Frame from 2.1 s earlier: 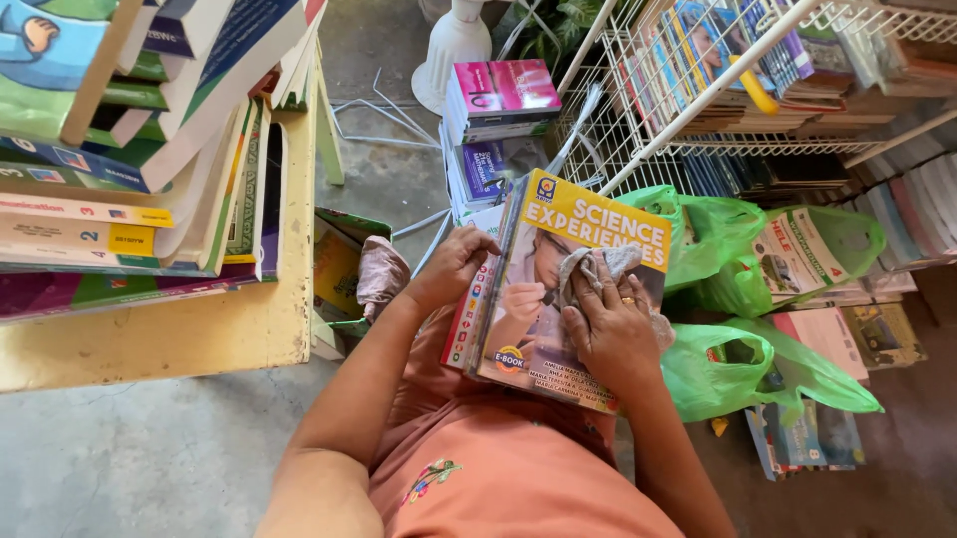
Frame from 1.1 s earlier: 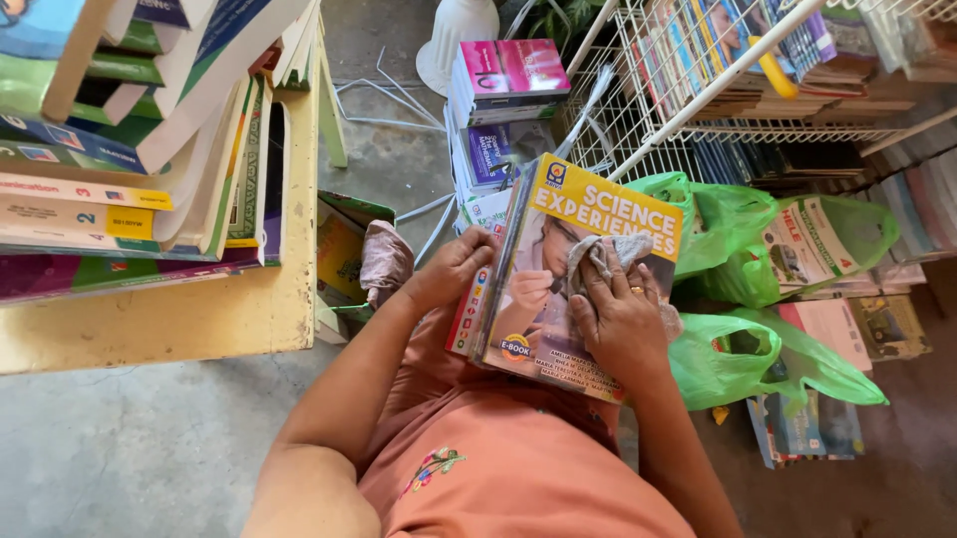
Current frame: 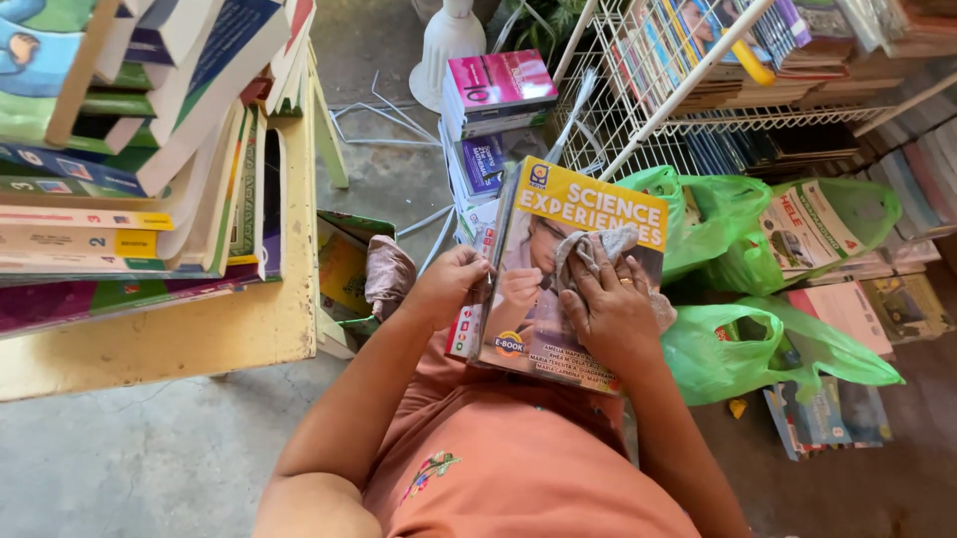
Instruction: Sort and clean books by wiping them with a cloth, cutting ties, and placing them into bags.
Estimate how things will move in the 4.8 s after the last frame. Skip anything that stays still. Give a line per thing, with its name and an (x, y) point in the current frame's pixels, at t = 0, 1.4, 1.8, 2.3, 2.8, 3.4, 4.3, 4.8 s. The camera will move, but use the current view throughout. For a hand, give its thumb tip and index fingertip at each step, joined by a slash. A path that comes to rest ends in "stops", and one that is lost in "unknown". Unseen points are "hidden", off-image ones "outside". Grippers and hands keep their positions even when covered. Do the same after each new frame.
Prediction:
grey-white wiping cloth: (598, 257) (603, 258) (609, 256) (621, 254) (623, 262) (628, 258) stops
left hand: (490, 262)/(486, 267) (539, 135)/(535, 153) (461, 149)/(458, 156) (466, 181)/(451, 183) (573, 335)/(553, 288) (570, 309)/(555, 264) (571, 276)/(566, 260) (556, 256)/(552, 252)
right hand: (564, 296)/(569, 255) (568, 297)/(574, 259) (573, 290)/(575, 259) (589, 285)/(599, 257) (595, 290)/(601, 263) (606, 284)/(621, 253) stops

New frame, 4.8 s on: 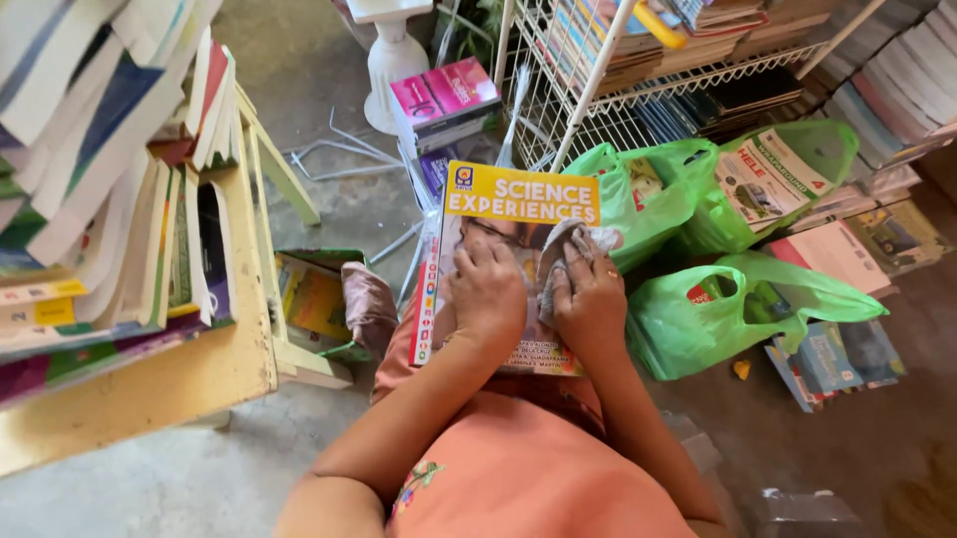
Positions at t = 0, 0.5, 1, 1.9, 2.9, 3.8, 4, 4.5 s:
grey-white wiping cloth: (571, 247) (569, 249) (590, 213) (611, 183) (647, 324) (740, 264) (715, 222) (555, 222)
yellow Science Experiences book: (517, 269) (518, 269) (530, 276) (522, 274) (535, 294) (541, 279) stops
clear plastic wrap strip: hidden hidden (531, 244) (577, 257) (588, 326) (633, 356) (616, 344) hidden
left hand: (499, 261)/(495, 258) (500, 275)/(495, 252) (534, 295)/(521, 287) (547, 300)/(531, 301) (535, 395)/(541, 360) (574, 410)/(576, 407) (596, 427)/(597, 421) (537, 384)/(550, 353)
right hand: (555, 273)/(561, 243) (557, 275)/(561, 245) (519, 248)/(579, 218) (611, 208)/(611, 189) (638, 336)/(629, 322) (716, 283)/(766, 226) (712, 248)/(743, 169) (517, 287)/(518, 243)

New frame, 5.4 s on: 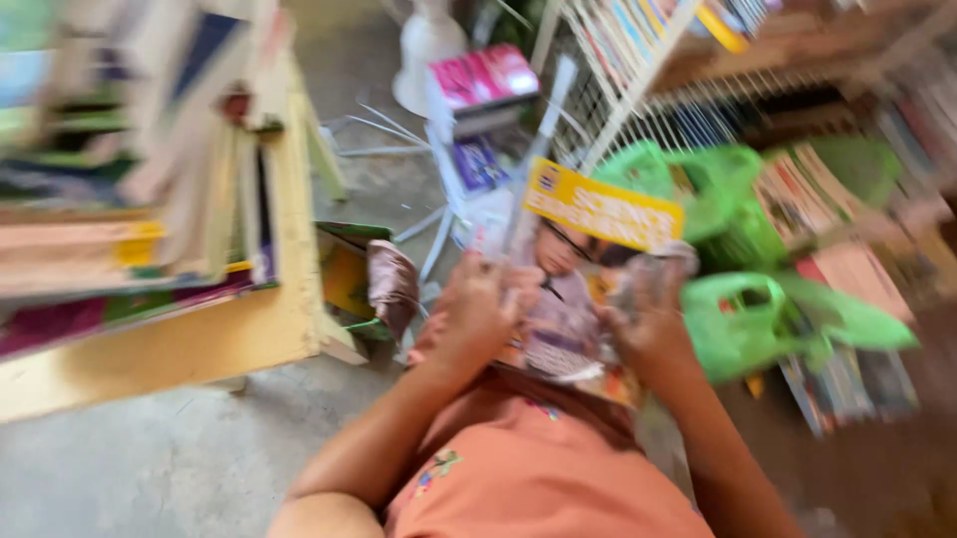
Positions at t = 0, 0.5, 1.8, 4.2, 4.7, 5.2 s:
grey-white wiping cloth: (658, 272) (639, 213) (740, 299) (633, 264) (565, 218) (590, 316)
yellow Science Experiences book: (583, 281) (574, 285) (643, 254) hidden hidden hidden
purple Science Experiences book: hidden hidden (570, 374) (596, 275) (583, 355) (587, 340)
left hand: (517, 297)/(505, 271) (528, 274)/(511, 262) (523, 304)/(513, 272) unknown
right hand: (603, 315)/(628, 269) (622, 213)/(641, 205) (740, 262)/(737, 252) (604, 296)/(620, 254) (512, 262)/(531, 215) (560, 382)/(550, 335)

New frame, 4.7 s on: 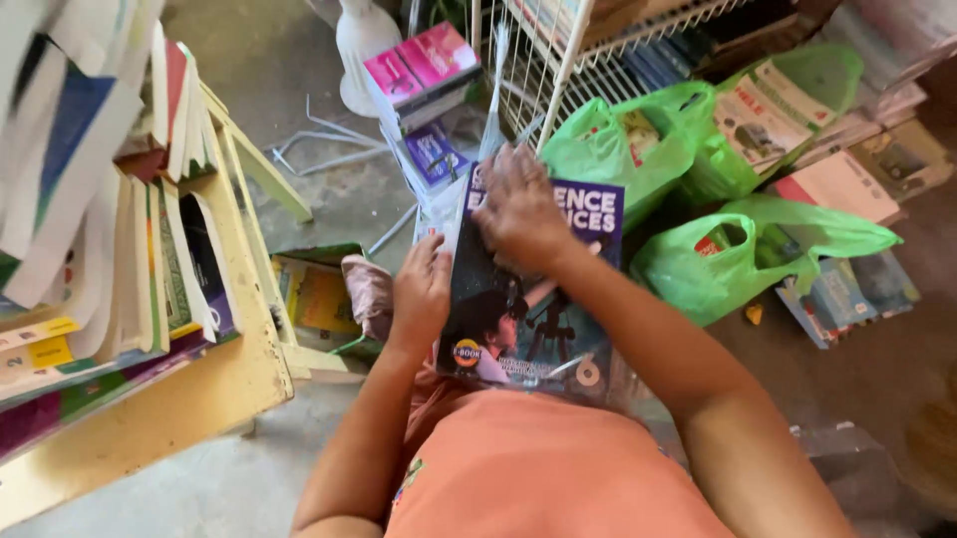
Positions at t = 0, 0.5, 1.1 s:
grey-white wiping cloth: (508, 161) (548, 254) (599, 254)
left hand: (446, 255)/(446, 237) (474, 279)/(456, 246) (489, 297)/(455, 256)
right hand: (465, 217)/(475, 166) (532, 324)/(513, 281) (601, 217)/(627, 180)

